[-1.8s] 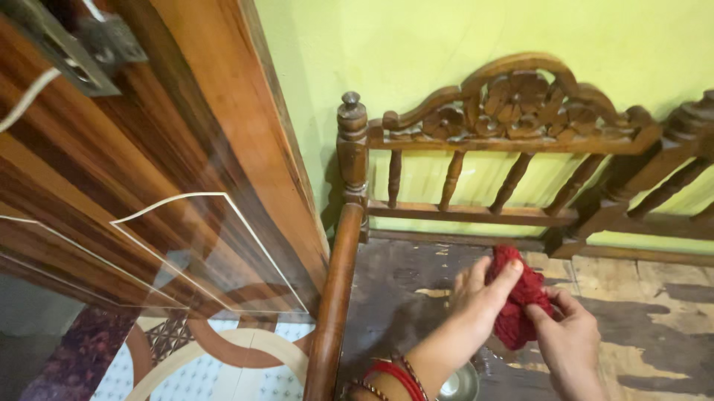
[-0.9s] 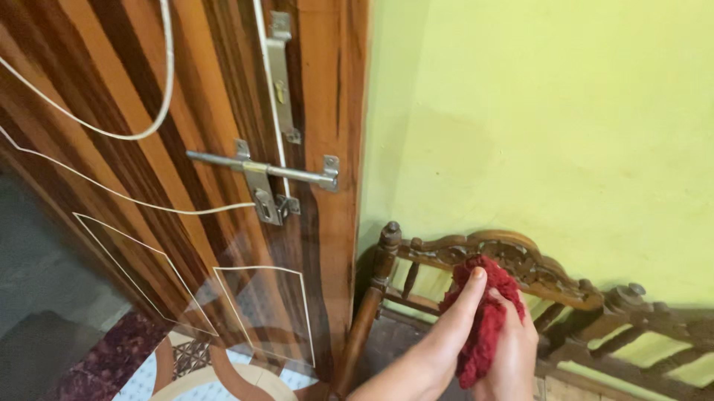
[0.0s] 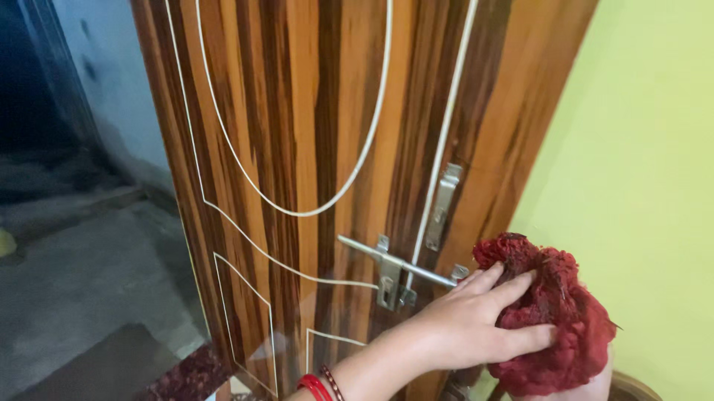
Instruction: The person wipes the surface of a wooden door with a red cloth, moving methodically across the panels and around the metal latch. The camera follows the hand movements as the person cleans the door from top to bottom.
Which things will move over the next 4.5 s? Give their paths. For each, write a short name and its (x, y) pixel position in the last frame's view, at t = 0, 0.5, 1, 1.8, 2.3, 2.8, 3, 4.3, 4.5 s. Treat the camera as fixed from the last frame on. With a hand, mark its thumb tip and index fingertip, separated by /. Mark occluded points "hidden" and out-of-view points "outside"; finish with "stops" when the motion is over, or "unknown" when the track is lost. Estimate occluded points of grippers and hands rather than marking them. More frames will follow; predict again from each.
red cloth: (547, 315) (453, 129) (436, 5) outside outside outside outside outside outside
left hand: (557, 339)/(529, 267) (370, 117)/(380, 112) outside outside outside outside outside outside outside
right hand: (593, 298)/(549, 268) (507, 103)/(472, 70) (407, 19)/outside outside outside outside outside outside outside

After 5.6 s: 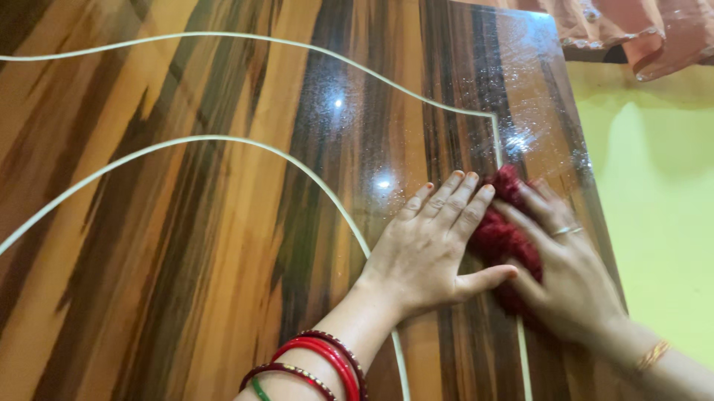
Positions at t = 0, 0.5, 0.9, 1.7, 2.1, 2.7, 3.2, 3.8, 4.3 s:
red cloth: (511, 232) (465, 125) (519, 101) (562, 121) (584, 260) (572, 262) (554, 185) (568, 295) (604, 400)
left hand: (512, 275)/(480, 182) (506, 235)/(468, 147) (487, 181)/(443, 104) (515, 203)/(479, 131) (574, 264)/(520, 181) (576, 319)/(527, 222) (578, 335)/(530, 238) outside/(555, 293) outside/(573, 368)
right hand: (508, 259)/(506, 200) (453, 151)/(461, 107) (509, 102)/(505, 79) (546, 117)/(561, 89) (567, 273)/(590, 220) (558, 299)/(569, 241) (534, 197)/(546, 149) (562, 342)/(553, 279) outside/(572, 381)

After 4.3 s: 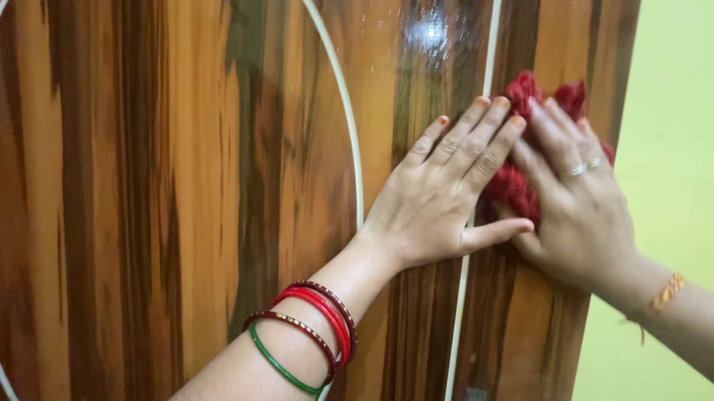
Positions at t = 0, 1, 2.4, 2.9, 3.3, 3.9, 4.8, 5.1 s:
red cloth: (538, 150) (507, 231) outside outside outside outside outside outside
left hand: (526, 227)/(511, 119) (502, 261)/(478, 145) outside outside outside outside outside outside
right hand: (499, 203)/(512, 136) (507, 289)/(472, 225) outside outside outside outside outside outside

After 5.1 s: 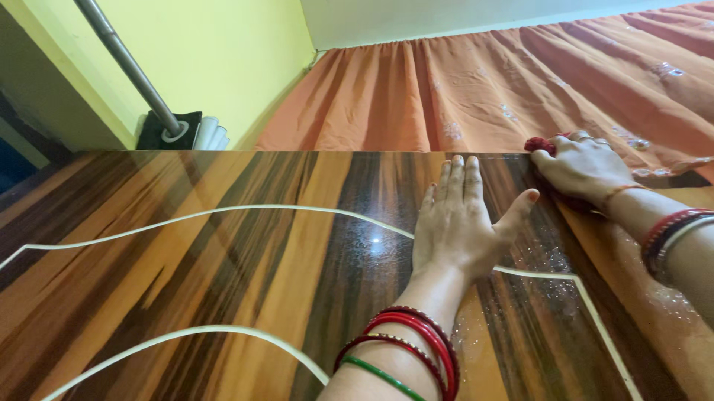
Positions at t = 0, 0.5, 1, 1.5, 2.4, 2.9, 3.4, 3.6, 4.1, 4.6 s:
red cloth: (554, 159) (490, 153) (525, 154) (569, 164) (599, 198) (594, 355) (576, 236) (573, 310) (713, 333) (639, 222)
left hand: (536, 195)/(464, 155) (520, 185)/(451, 147) (534, 203)/(467, 161) (559, 234)/(480, 187) (637, 340)/(529, 249) (619, 326)/(510, 244) (648, 355)/(537, 251) (646, 354)/(537, 251) outside/(583, 302) (702, 323)/(591, 236)
right hand: (531, 154)/(542, 146) (480, 150)/(478, 145) (503, 165)/(502, 151) (551, 172)/(569, 153) (580, 213)/(588, 179) outside/(549, 359) (560, 268)/(548, 224) (572, 373)/(539, 303) (692, 355)/(706, 297) (615, 222)/(634, 191)

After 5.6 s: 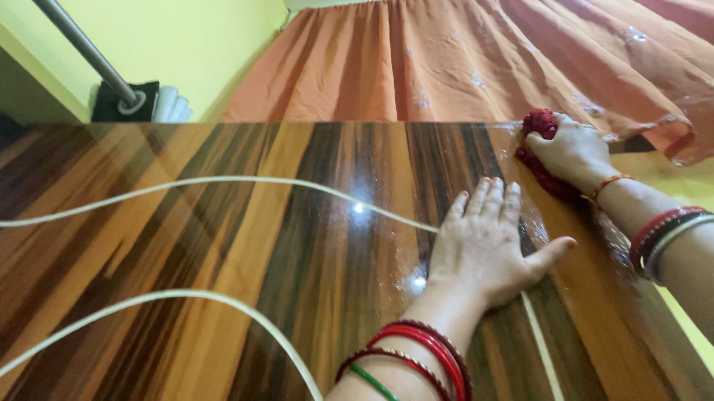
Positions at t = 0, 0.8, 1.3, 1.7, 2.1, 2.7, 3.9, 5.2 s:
red cloth: (543, 145) outside (615, 277) outside (636, 306) outside (432, 245) outside
left hand: (568, 242)/(505, 178) outside/(608, 363) outside/(606, 400) outside outside outside outside/(295, 333) outside
right hand: (528, 138)/(549, 121) outside/(690, 341) (586, 265)/(623, 228) outside (601, 304)/(622, 253) outside (420, 269)/(414, 223) outside

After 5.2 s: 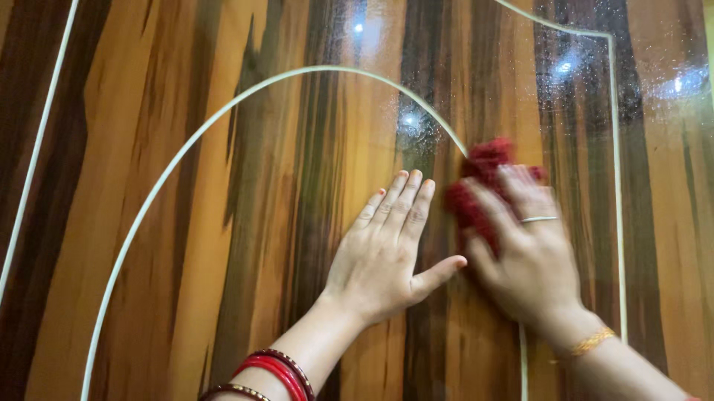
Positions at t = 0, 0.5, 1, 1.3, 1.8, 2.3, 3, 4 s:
red cloth: (491, 195) (540, 272) (615, 342) (643, 369) outside outside (589, 336) (424, 163)
left hand: (461, 264)/(422, 180) (485, 303)/(434, 217) outside/(474, 306) outside/(505, 333) outside/(554, 387) outside/(553, 387) outside/(467, 315) (352, 279)/(315, 192)
right hand: (471, 232)/(475, 181) (496, 300)/(522, 252) (579, 366)/(597, 314) (588, 377)/(629, 337) outside outside/(648, 368) (552, 363)/(561, 310) (387, 194)/(416, 141)

